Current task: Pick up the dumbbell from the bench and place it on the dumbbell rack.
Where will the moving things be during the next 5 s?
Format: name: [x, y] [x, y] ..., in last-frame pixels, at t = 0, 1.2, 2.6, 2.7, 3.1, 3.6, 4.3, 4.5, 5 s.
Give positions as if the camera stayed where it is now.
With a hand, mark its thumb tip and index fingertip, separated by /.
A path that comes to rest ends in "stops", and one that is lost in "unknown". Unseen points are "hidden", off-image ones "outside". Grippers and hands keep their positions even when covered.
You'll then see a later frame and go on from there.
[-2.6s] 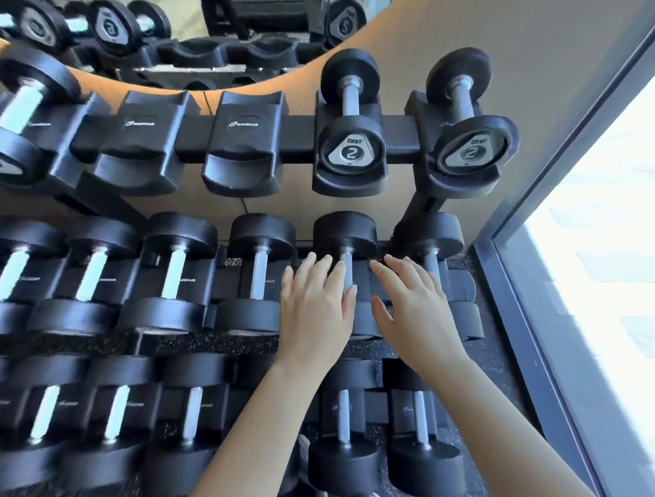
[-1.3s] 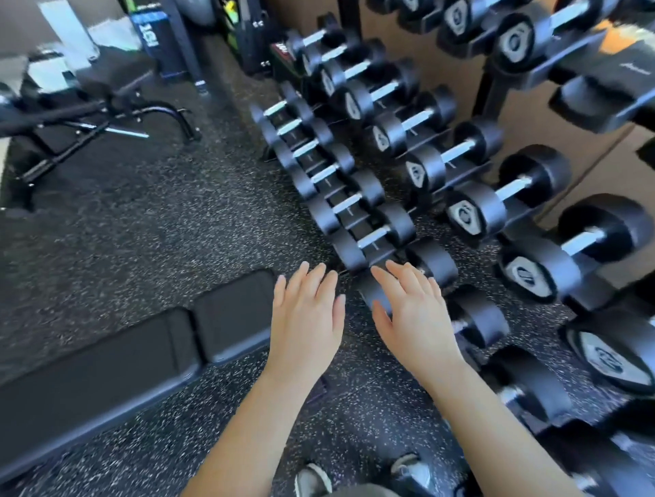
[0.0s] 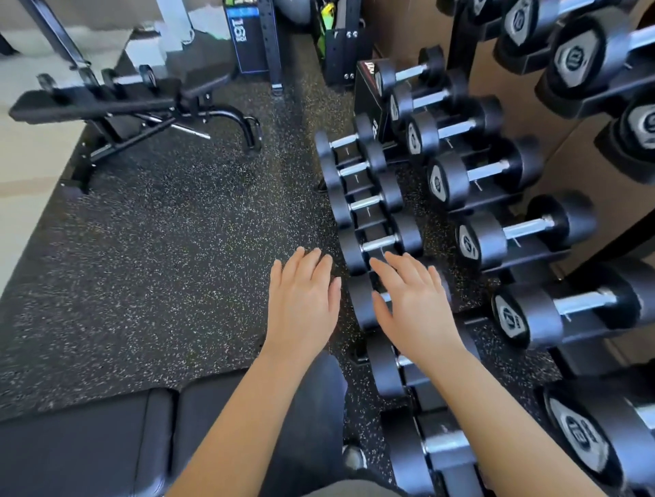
left hand: [333, 276]/[324, 263] [223, 62]/[216, 58] outside outside [75, 9]/[67, 3] [83, 33]/[76, 30] [107, 69]/[102, 66] [111, 72]/[106, 69] [112, 76]/[106, 69]
right hand: [379, 294]/[377, 264] [243, 62]/[240, 48] outside outside outside [99, 34]/[97, 28] [119, 75]/[118, 71] [122, 80]/[120, 77] [125, 83]/[120, 82]

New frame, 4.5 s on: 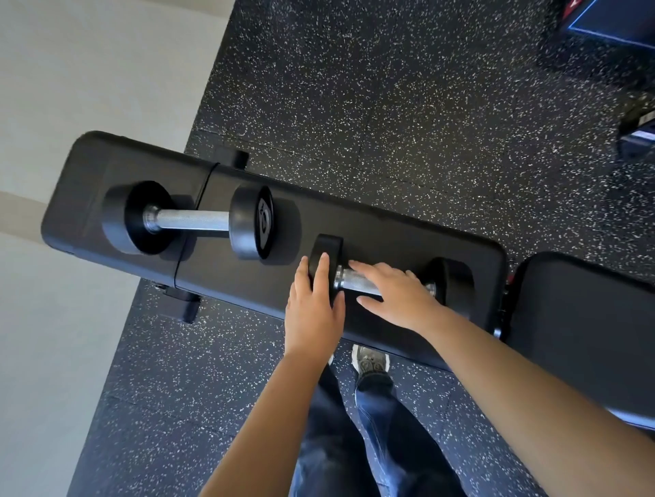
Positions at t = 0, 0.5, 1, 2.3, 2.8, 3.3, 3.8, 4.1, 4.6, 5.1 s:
black dumbbell with chrome handle: [389, 286] [390, 287] [381, 334] hidden hidden hidden hidden hidden hidden hidden
left hand: [340, 289]/[323, 251] [335, 290]/[323, 250] [327, 306]/[329, 266] unknown
right hand: [358, 292]/[350, 255] [359, 291]/[343, 260] [358, 327]/[345, 290] unknown

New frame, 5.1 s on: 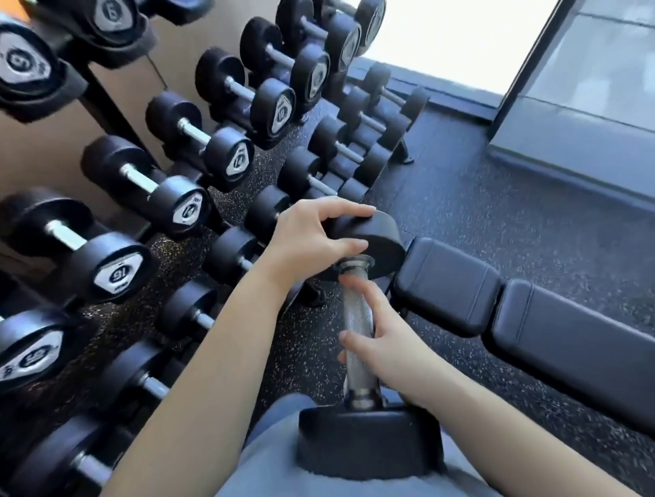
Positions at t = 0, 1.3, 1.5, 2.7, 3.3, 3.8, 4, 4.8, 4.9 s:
black dumbbell with chrome handle: [359, 336] [316, 97] [321, 86] [286, 7] outside outside outside outside outside
left hand: [368, 242]/[379, 207] [320, 53]/[325, 36] [323, 42]/[327, 28] outside outside outside outside outside outside
right hand: [339, 328]/[332, 270] [303, 103]/[297, 70] [308, 91]/[302, 65] [279, 17]/outside outside outside outside outside outside

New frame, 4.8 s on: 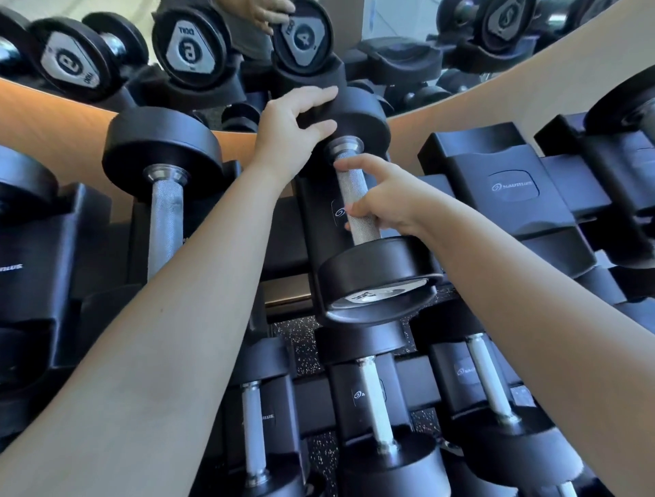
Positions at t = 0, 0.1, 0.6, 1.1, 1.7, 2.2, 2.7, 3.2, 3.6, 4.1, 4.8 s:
black dumbbell with chrome handle: [358, 205] [359, 204] [362, 201] [366, 205] [367, 201] [364, 201] [371, 201] [364, 199] [369, 200] [365, 199] [359, 201]
left hand: [334, 124]/[335, 87] [332, 127]/[335, 91] [374, 258]/[373, 211] [373, 287]/[368, 232] [366, 280]/[366, 223] [369, 279]/[370, 220] [382, 278]/[383, 220] [369, 282]/[360, 222] [373, 280]/[371, 225] [371, 279]/[366, 224] [359, 355]/[357, 303]
right hand: [346, 211]/[328, 167] [347, 212]/[329, 168] [383, 226]/[370, 219] [403, 284]/[405, 228] [404, 277]/[405, 228] [404, 275]/[409, 224] [416, 280]/[422, 237] [402, 279]/[406, 226] [414, 277]/[409, 230] [412, 278]/[410, 232] [431, 331]/[431, 276]

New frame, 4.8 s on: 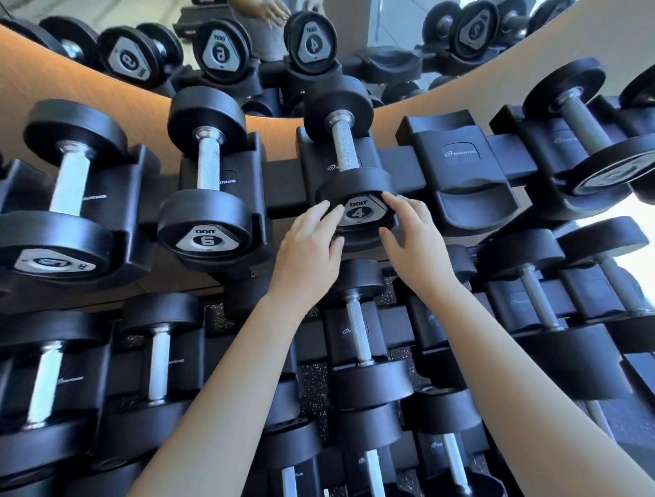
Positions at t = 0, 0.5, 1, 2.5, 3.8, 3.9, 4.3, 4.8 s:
left hand: [336, 238]/[336, 207] [313, 328]/[308, 301] [229, 466]/[228, 428] outside unknown
right hand: [384, 227]/[385, 192] [363, 332]/[358, 299] [296, 436]/[278, 400] outside unknown

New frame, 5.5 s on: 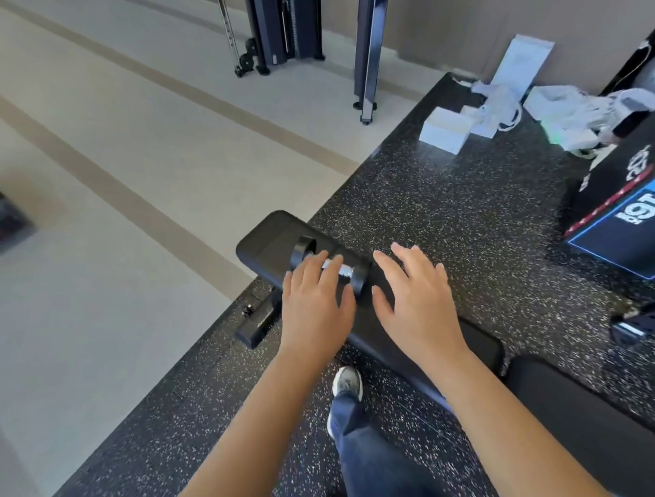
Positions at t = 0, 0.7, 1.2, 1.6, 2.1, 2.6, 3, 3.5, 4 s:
black dumbbell with chrome handle: [333, 266] [333, 266] [333, 266] [333, 266] [333, 266] [332, 279] [343, 248] [385, 204] [410, 238]
left hand: [345, 285]/[336, 261] [303, 208]/[298, 203] [303, 253]/[300, 243] [307, 257]/[302, 243] [309, 253]/[305, 236] [314, 249]/[317, 235] [329, 211]/[336, 191] [396, 130]/[406, 112] [462, 164]/[488, 140]
right hand: [378, 294]/[380, 258] [324, 216]/[325, 209] [322, 257]/[318, 241] [319, 265]/[314, 250] [323, 264]/[314, 248] [324, 273]/[320, 253] [333, 245]/[328, 207] [368, 195]/[368, 149] [393, 219]/[422, 165]

